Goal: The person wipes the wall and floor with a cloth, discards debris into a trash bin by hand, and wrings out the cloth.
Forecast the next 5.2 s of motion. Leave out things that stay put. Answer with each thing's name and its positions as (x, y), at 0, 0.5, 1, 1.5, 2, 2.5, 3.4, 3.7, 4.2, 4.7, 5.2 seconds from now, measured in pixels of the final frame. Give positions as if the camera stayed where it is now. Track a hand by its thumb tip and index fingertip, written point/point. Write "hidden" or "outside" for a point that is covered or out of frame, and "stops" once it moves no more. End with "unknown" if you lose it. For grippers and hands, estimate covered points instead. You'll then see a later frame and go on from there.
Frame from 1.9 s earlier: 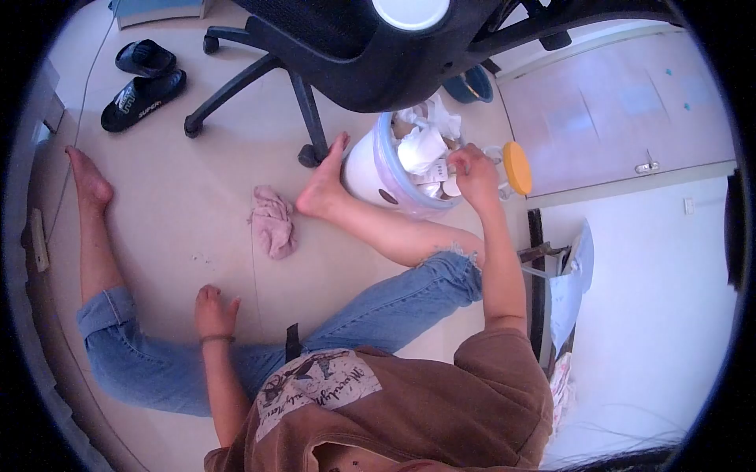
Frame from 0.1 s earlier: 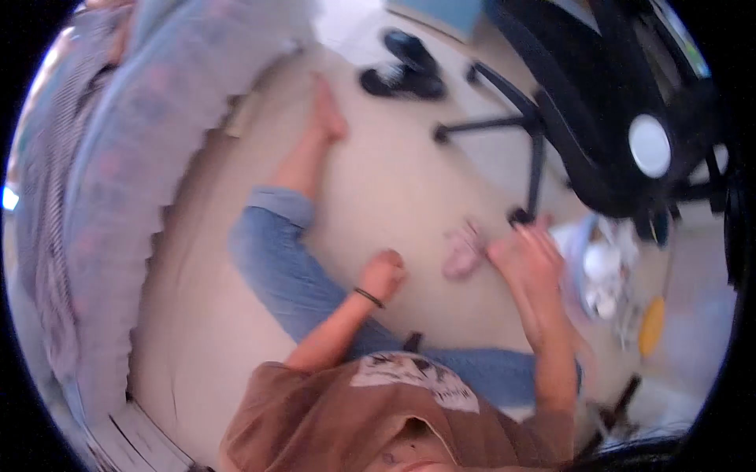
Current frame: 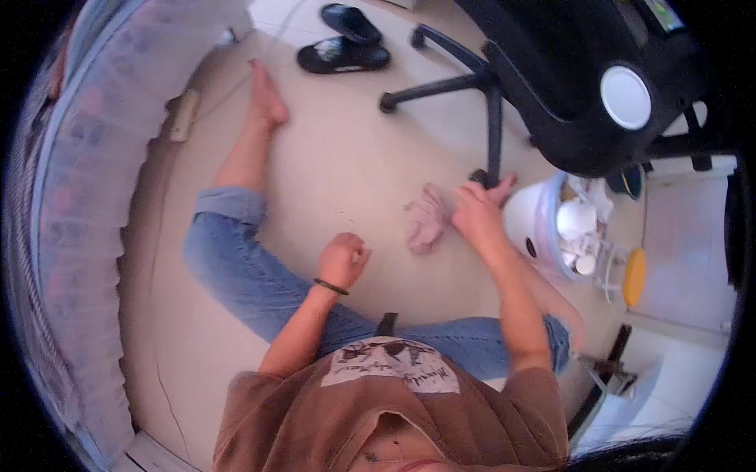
pink cloth: (426, 218) (424, 217) (419, 220) (412, 149) (307, 173) (330, 210) (348, 217) (346, 219) (356, 249) (406, 244) (637, 243)
left hand: (368, 252)/(362, 251) (406, 237)/(398, 222) (403, 224)/(403, 217) (292, 170)/(291, 167) (293, 188)/(282, 172) (316, 219)/(312, 214) (329, 249)/(327, 236) (314, 228)/(303, 218) (323, 223)/(313, 213) (330, 224)/(323, 220) (345, 229)/(341, 224)
right hand: (461, 214)/(468, 189) (433, 217)/(440, 192) (432, 218)/(430, 197) (420, 167)/(423, 141) (317, 184)/(301, 171) (347, 211)/(322, 198) (332, 240)/(342, 206) (335, 246)/(340, 211) (363, 251)/(357, 241) (406, 247)/(399, 235) (637, 246)/(639, 234)

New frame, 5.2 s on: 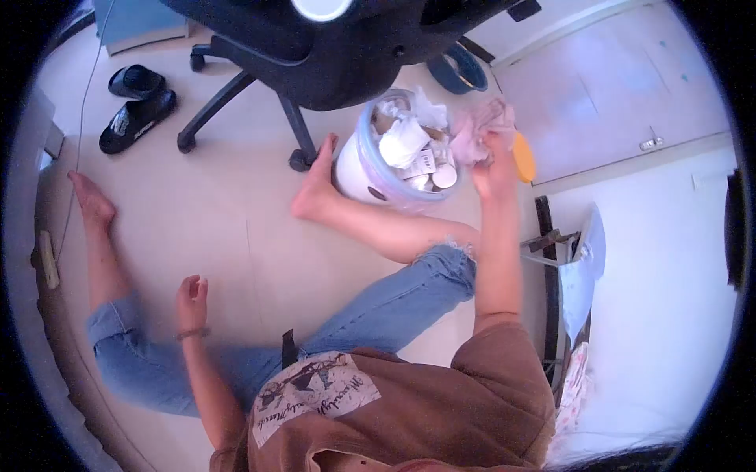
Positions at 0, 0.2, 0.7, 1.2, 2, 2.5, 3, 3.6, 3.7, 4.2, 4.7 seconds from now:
pink cloth: (480, 130) (483, 121) (491, 117) (505, 119) (500, 127) (498, 128) (500, 141) (546, 161) (548, 165) (537, 163) (280, 207)
left hand: (202, 281)/(198, 278) (204, 284)/(199, 280) (221, 273)/(214, 264) (473, 160)/(494, 128) (469, 151)/(484, 132) (459, 160)/(462, 148) (470, 136)/(483, 101) (439, 100)/(427, 102) (428, 105)/(422, 103) (387, 155)/(397, 137) (142, 260)/(159, 268)
right hand: (482, 134)/(479, 120) (490, 126)/(488, 114) (514, 120)/(502, 106) (530, 126)/(514, 103) (515, 132)/(509, 118) (512, 131)/(508, 118) (522, 140)/(511, 121) (560, 155)/(560, 153) (558, 156)/(561, 154) (546, 154)/(540, 141) (297, 194)/(299, 168)

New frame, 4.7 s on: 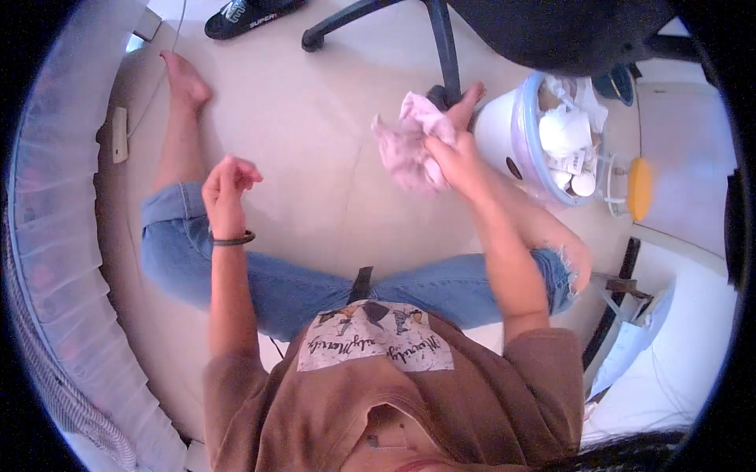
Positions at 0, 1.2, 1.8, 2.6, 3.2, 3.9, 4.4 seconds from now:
pink cloth: (412, 143) (253, 117) (345, 104) (325, 220) (349, 239) (377, 204) (347, 194)
left hand: (230, 158)/(249, 171) (179, 182)/(195, 182) (197, 173)/(211, 174) (209, 172)/(225, 175) (218, 177)/(233, 181) (336, 218)/(334, 211) (350, 221)/(342, 207)
right hand: (437, 136)/(446, 109) (263, 128)/(258, 111) (348, 112)/(351, 95) (325, 245)/(316, 222) (363, 247)/(349, 235) (384, 190)/(366, 190) (350, 191)/(345, 182)

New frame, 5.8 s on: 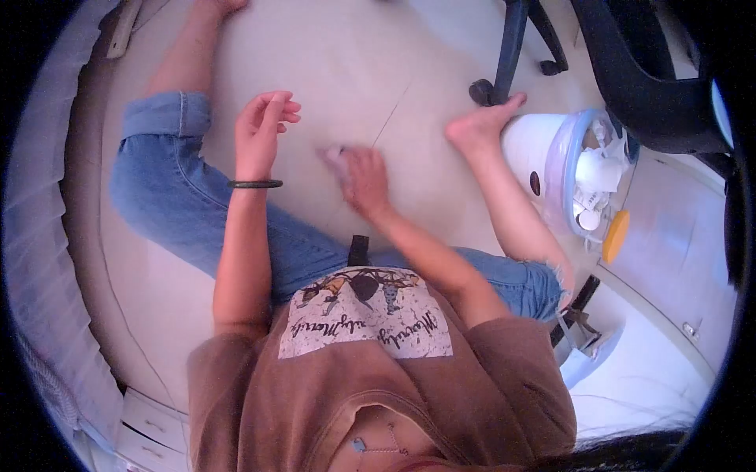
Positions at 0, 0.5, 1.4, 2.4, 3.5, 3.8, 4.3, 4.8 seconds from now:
pink cloth: (339, 163) (306, 133) (347, 209) (371, 227) (522, 194) (554, 251) (585, 326) (473, 306)
left hand: (281, 95)/(292, 97) (275, 97)/(286, 97) (292, 104)/(301, 106) (303, 111)/(311, 112) (323, 119)/(329, 121) (419, 151)/(420, 151) (544, 207)/(547, 187) (551, 169)/(545, 170)
right hand: (348, 172)/(349, 150) (317, 141)/(299, 129) (369, 226)/(342, 206) (385, 238)/(365, 231) (528, 215)/(530, 174) (557, 271)/(570, 230) (575, 334)/(595, 323) (474, 311)/(484, 302)

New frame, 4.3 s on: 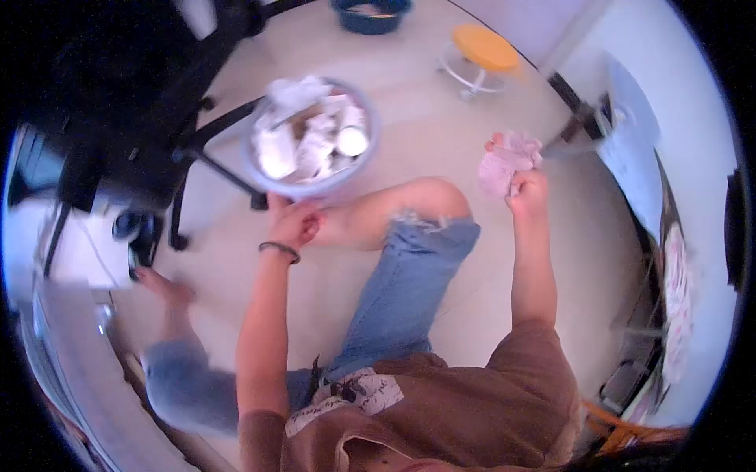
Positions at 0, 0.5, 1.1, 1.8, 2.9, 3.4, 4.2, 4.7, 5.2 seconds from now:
pink cloth: (509, 163) (485, 266) (475, 331) (489, 316) (485, 378) (486, 366) (478, 268) (471, 218) (458, 178)
left hand: (314, 210)/(304, 196) (312, 170)/(315, 175) (317, 248)/(313, 246) (203, 376)/(201, 380) (464, 421)/(540, 394) (470, 380)/(517, 368) (474, 284)/(491, 247) (420, 293)/(412, 265) (415, 262)/(401, 252)
right hand: (514, 184)/(513, 141) (487, 271)/(492, 250) (477, 339)/(483, 321) (487, 323)/(499, 303) (464, 356)/(486, 327) (482, 363)/(510, 336) (500, 427)/(502, 426) (469, 465)/(471, 471) (474, 459)/(474, 460)

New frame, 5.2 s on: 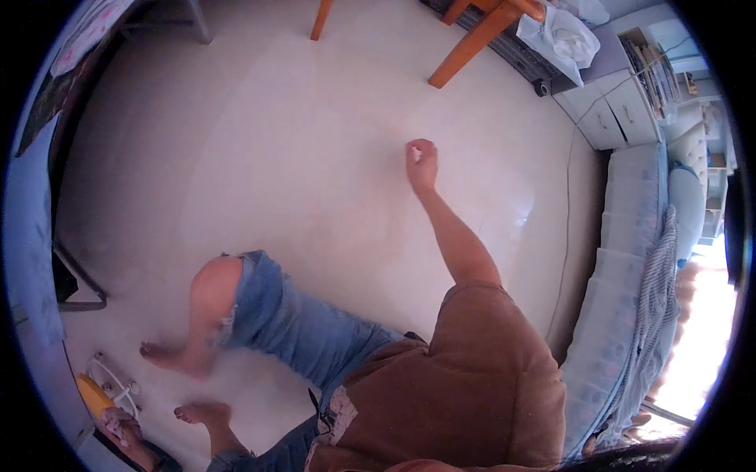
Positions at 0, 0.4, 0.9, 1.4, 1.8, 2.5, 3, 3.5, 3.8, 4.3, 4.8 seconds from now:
pink cloth: (119, 425) (133, 446) (152, 465) (151, 463) (151, 461) outside outside outside outside outside outside
left hand: (184, 400)/(192, 393) (181, 402)/(193, 393) (180, 406)/(194, 393) (185, 403)/(197, 390) (183, 406)/(193, 389) (189, 399)/(182, 396) (182, 405)/(183, 394) (183, 403)/(186, 393) (204, 402)/(179, 406) outside outside
right hand: (406, 150)/(409, 146) (414, 154)/(415, 152) (379, 142)/(381, 142) (271, 202)/(270, 204) (240, 247)/(240, 251) (382, 142)/(383, 142) (376, 132)/(377, 130) (367, 100)/(367, 103) (173, 205)/(178, 207) (152, 462)/(153, 459) outside

